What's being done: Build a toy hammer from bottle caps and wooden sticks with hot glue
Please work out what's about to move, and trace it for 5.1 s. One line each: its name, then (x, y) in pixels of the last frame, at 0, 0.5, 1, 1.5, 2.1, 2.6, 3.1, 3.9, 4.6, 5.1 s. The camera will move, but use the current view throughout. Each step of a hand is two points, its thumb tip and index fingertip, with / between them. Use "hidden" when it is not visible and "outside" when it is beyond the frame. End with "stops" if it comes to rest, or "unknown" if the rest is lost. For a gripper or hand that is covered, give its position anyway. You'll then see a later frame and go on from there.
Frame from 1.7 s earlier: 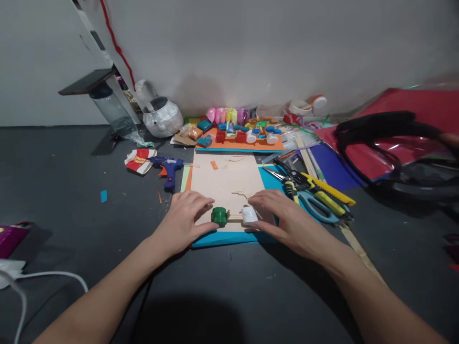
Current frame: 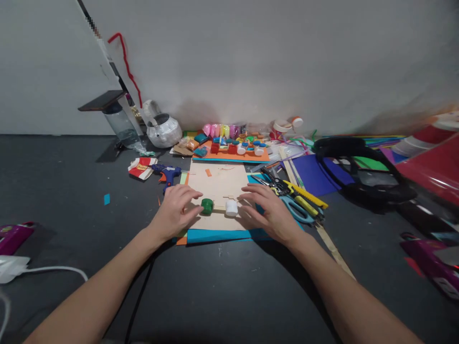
turquoise paper sheet: (255, 183) (260, 200) (260, 200) (262, 195) (260, 194) (259, 198) stops
left hand: (202, 206)/(202, 197) (217, 236)/(214, 237) (220, 238)/(218, 237) (224, 238)/(224, 240) (219, 228)/(218, 230) (218, 235)/(213, 235) (213, 240)/(208, 237) (208, 239)/(205, 234) (196, 239)/(196, 235) (201, 236)/(199, 238)
right hand: (243, 205)/(238, 200) (245, 232)/(243, 230) (239, 236)/(242, 238) (244, 230)/(244, 230) (239, 230)/(240, 235) (239, 227)/(241, 232) (238, 231)/(239, 229) (230, 238)/(234, 236) (231, 233)/(234, 236) (233, 232)/(235, 238)

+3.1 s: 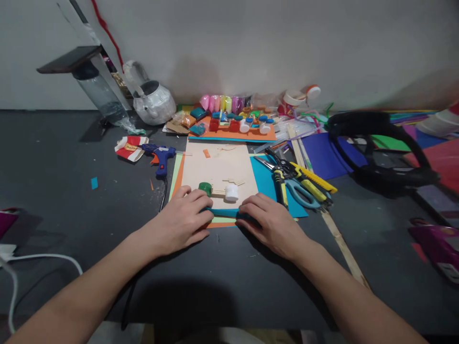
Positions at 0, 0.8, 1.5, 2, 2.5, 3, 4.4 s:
left hand: (211, 228)/(206, 224) (206, 227)/(203, 221) (193, 226)/(193, 223) (198, 223)/(195, 226) (201, 218)/(198, 221) (197, 211)/(194, 216) (202, 224)/(198, 223)
right hand: (239, 218)/(240, 216) (230, 226)/(234, 223) (231, 220)/(234, 223) (233, 220)/(235, 225) (235, 217)/(234, 217) (234, 216)/(239, 224) (231, 213)/(233, 212)

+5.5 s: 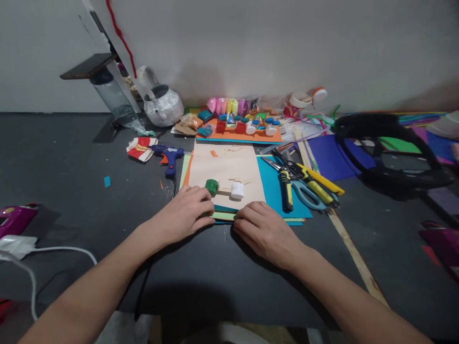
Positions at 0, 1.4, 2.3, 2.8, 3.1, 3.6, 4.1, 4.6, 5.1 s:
orange paper sheet: (224, 223) (227, 229) (234, 228) (241, 228) (241, 226) (240, 228) (252, 227) (258, 227) (262, 227)
left hand: (215, 218)/(211, 217) (217, 226)/(214, 218) (223, 232)/(211, 230) (229, 228)/(223, 229) (224, 224)/(217, 228) (220, 224)/(214, 229) (239, 227)/(230, 233) (248, 223)/(239, 226) (253, 224)/(243, 228)
right hand: (235, 226)/(237, 229) (239, 231)/(241, 233) (251, 236)/(252, 230) (255, 228)/(258, 230) (261, 227)/(260, 229) (264, 232)/(262, 235) (286, 231)/(282, 234) (286, 224)/(288, 232) (284, 223)/(289, 233)

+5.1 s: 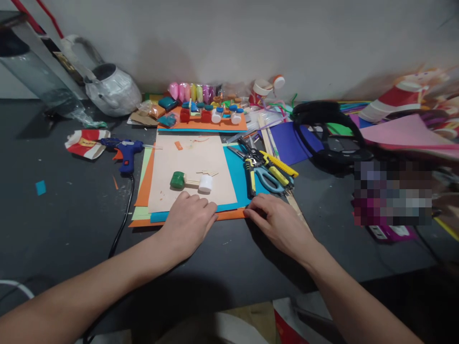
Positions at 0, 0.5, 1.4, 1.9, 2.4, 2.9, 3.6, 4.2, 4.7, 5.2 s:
orange paper sheet: (224, 215) (225, 215) (232, 215) (237, 214) (236, 214) (234, 214) (232, 215) (231, 215) (234, 215) (238, 213)
left hand: (217, 214)/(208, 218) (217, 213)/(209, 218) (225, 213)/(216, 219) (232, 218)/(225, 223) (229, 215)/(222, 221) (228, 212)/(217, 220) (225, 213)/(219, 218) (222, 212)/(216, 219) (226, 213)/(225, 214) (222, 227)/(226, 221)
right hand: (246, 208)/(250, 217) (246, 210)/(251, 217) (244, 212)/(249, 218) (247, 216)/(247, 222) (248, 214)/(248, 220) (247, 213)/(249, 218) (246, 211)/(249, 217) (245, 211)/(249, 216) (245, 211)/(249, 216) (265, 214)/(258, 209)

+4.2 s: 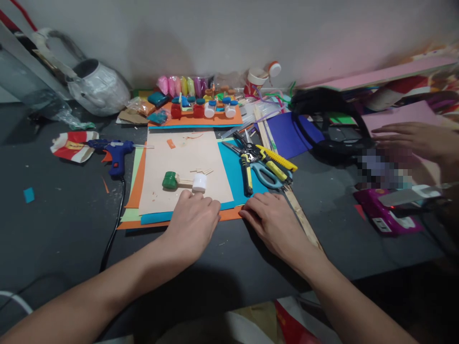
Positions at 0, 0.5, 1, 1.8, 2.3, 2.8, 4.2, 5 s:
orange paper sheet: (227, 214) (230, 214) (234, 212) (233, 213) (234, 213) (213, 217) (205, 216) (207, 216)
left hand: (217, 212)/(211, 219) (221, 213)/(220, 214) (218, 227)/(222, 220) (216, 229)/(222, 221) (219, 228)/(223, 221) (200, 222)/(201, 218) (190, 233)/(194, 224) (188, 236)/(194, 225)
right hand: (242, 209)/(246, 214) (242, 209)/(246, 214) (261, 213)/(254, 207) (247, 243)/(248, 208) (251, 240)/(249, 213) (233, 252)/(227, 223) (212, 263)/(213, 221) (216, 251)/(224, 219)

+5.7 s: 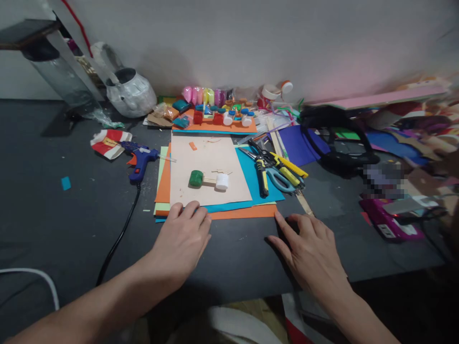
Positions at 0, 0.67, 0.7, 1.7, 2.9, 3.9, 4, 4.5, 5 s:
orange paper sheet: (224, 214) (220, 214) (221, 214) (195, 216) (202, 216) (207, 215) stops
left hand: (208, 229)/(206, 222) (180, 239)/(183, 223) (179, 240)/(182, 223) (159, 212)/(161, 221) (195, 233)/(198, 214) (198, 231)/(199, 214) (195, 224)/(198, 214) (198, 212)/(192, 220) (198, 212)/(190, 216)
right hand: (272, 232)/(276, 214) (269, 235)/(275, 214) (269, 235)/(275, 214) (215, 223)/(205, 216) (209, 236)/(206, 215) (217, 215)/(215, 215) (216, 213)/(217, 218) stops

